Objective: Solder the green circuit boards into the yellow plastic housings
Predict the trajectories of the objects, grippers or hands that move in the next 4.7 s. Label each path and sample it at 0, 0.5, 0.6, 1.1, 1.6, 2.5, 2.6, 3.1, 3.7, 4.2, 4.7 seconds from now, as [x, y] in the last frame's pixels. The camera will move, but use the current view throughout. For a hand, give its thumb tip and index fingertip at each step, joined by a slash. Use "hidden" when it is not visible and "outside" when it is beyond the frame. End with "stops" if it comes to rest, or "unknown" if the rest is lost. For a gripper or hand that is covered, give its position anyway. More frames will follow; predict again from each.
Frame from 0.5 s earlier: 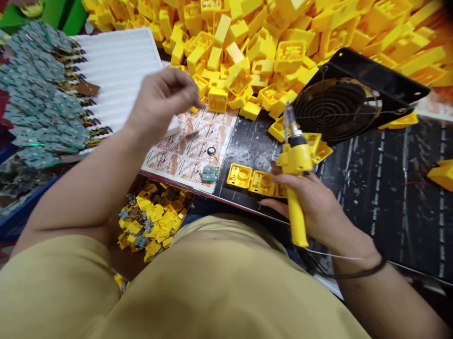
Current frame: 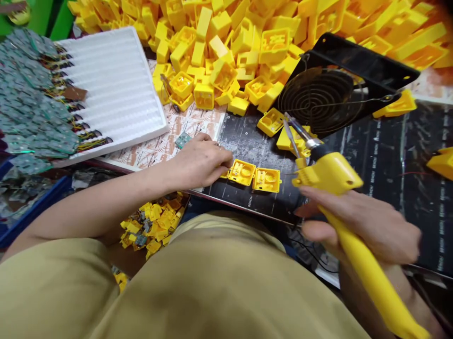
yellow soldering gun: [287, 176] [297, 202] [289, 200] [297, 199] [301, 199] [293, 207] [293, 206] [297, 201] [309, 161] [317, 160] [285, 162]
yellow plastic housing: [224, 172] hidden hidden hidden hidden hidden hidden hidden hidden hidden [208, 172]
yellow plastic housing: [241, 172] [241, 172] [241, 172] [241, 172] [241, 172] [241, 172] [241, 172] [241, 172] [244, 173] [230, 181] [227, 180]
yellow plastic housing: [267, 180] [267, 180] [267, 180] [267, 180] [267, 180] [267, 180] [267, 180] [267, 180] [268, 181] [271, 176] [255, 178]
left hand: [223, 167]/[223, 170] [232, 162]/[230, 165] [231, 162]/[228, 165] [233, 161]/[228, 164] [234, 161]/[228, 164] [228, 171]/[224, 175] [229, 171]/[224, 175] [230, 170]/[223, 173] [230, 171]/[226, 171] [229, 194]/[240, 176] [159, 96]/[161, 103]

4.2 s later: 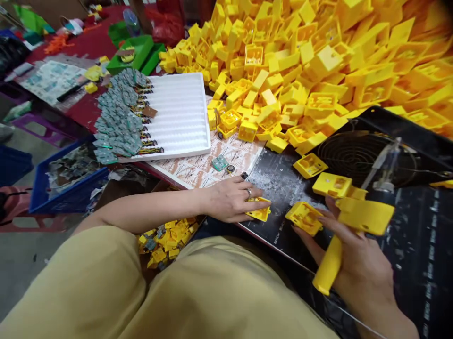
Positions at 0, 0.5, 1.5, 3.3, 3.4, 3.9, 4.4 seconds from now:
yellow soldering gun: [363, 216] [325, 208] [342, 210] hidden hidden [386, 272] [359, 277]
yellow plastic housing: [305, 218] [286, 214] [290, 213] [296, 216] stops
left hand: [258, 223]/[271, 209] [211, 123]/[210, 128] [261, 211]/[262, 205] [278, 201]/[273, 202] [278, 202]/[273, 202] [277, 203]/[276, 207] [273, 206]/[267, 205]
right hand: [299, 226]/[309, 215] [282, 223]/[290, 214] [287, 235]/[305, 219] unknown

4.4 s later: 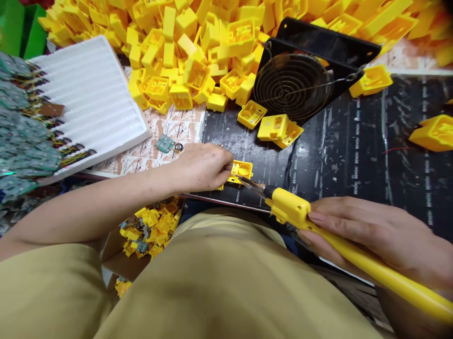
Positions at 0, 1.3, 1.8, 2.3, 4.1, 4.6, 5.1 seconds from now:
yellow soldering gun: [290, 207] hidden hidden hidden hidden hidden outside
yellow plastic housing: [218, 186] [218, 186] [218, 186] [218, 186] [189, 181] hidden hidden
yellow plastic housing: [241, 172] [241, 172] [241, 172] [241, 172] [210, 183] hidden hidden
left hand: [224, 170]/[222, 172] [224, 169]/[222, 173] [228, 164]/[229, 167] [227, 164]/[224, 167] [201, 194]/[222, 160] [132, 218]/[145, 208] [278, 151]/[288, 131]

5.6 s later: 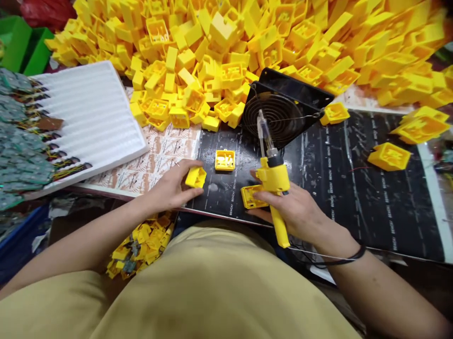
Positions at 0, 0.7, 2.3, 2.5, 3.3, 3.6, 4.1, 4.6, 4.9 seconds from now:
yellow soldering gun: [275, 177] [272, 180] hidden [267, 172] [259, 181] [238, 165] [241, 185] [243, 204] [245, 217]
yellow plastic housing: [195, 177] [230, 195] [235, 190] stops
brown-backed circuit board: [50, 123] [50, 123] [29, 105] [102, 124] [200, 196] hidden hidden hidden hidden
left hand: [202, 184]/[202, 163] [233, 208]/[229, 176] [39, 113]/[46, 119] [102, 127]/[106, 111] [195, 184]/[204, 184] [194, 189]/[197, 187] [199, 189]/[200, 189] stops

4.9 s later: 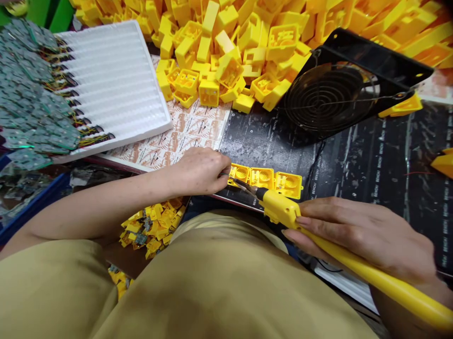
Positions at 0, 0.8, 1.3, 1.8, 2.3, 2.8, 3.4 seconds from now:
yellow soldering gun: [281, 208] [300, 209] [369, 183] [321, 193] [281, 201] [288, 213] [289, 200]
left hand: [221, 176]/[220, 177] [222, 175]/[220, 176] [222, 169]/[224, 168] [224, 167]/[226, 169] [223, 167]/[226, 169] [220, 175]/[222, 171] [222, 164]/[225, 162]
right hand: [287, 231]/[302, 230] [309, 236]/[313, 228] outside/[369, 165] unknown

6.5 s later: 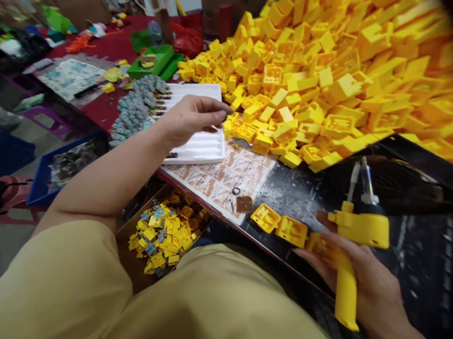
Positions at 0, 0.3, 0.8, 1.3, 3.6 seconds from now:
yellow soldering gun: [362, 229] [384, 217] [398, 236] [452, 250] hidden
small green circuit board: [241, 143] [342, 239] [352, 256] [351, 253] hidden
left hand: [227, 118]/[230, 116] [350, 200]/[335, 196] [313, 243]/[336, 232] [304, 223]/[318, 220] [280, 211]/[270, 209]
right hand: [296, 244]/[314, 229] [305, 239]/[348, 233] [323, 248]/[363, 249] [324, 254]/[375, 255] unknown

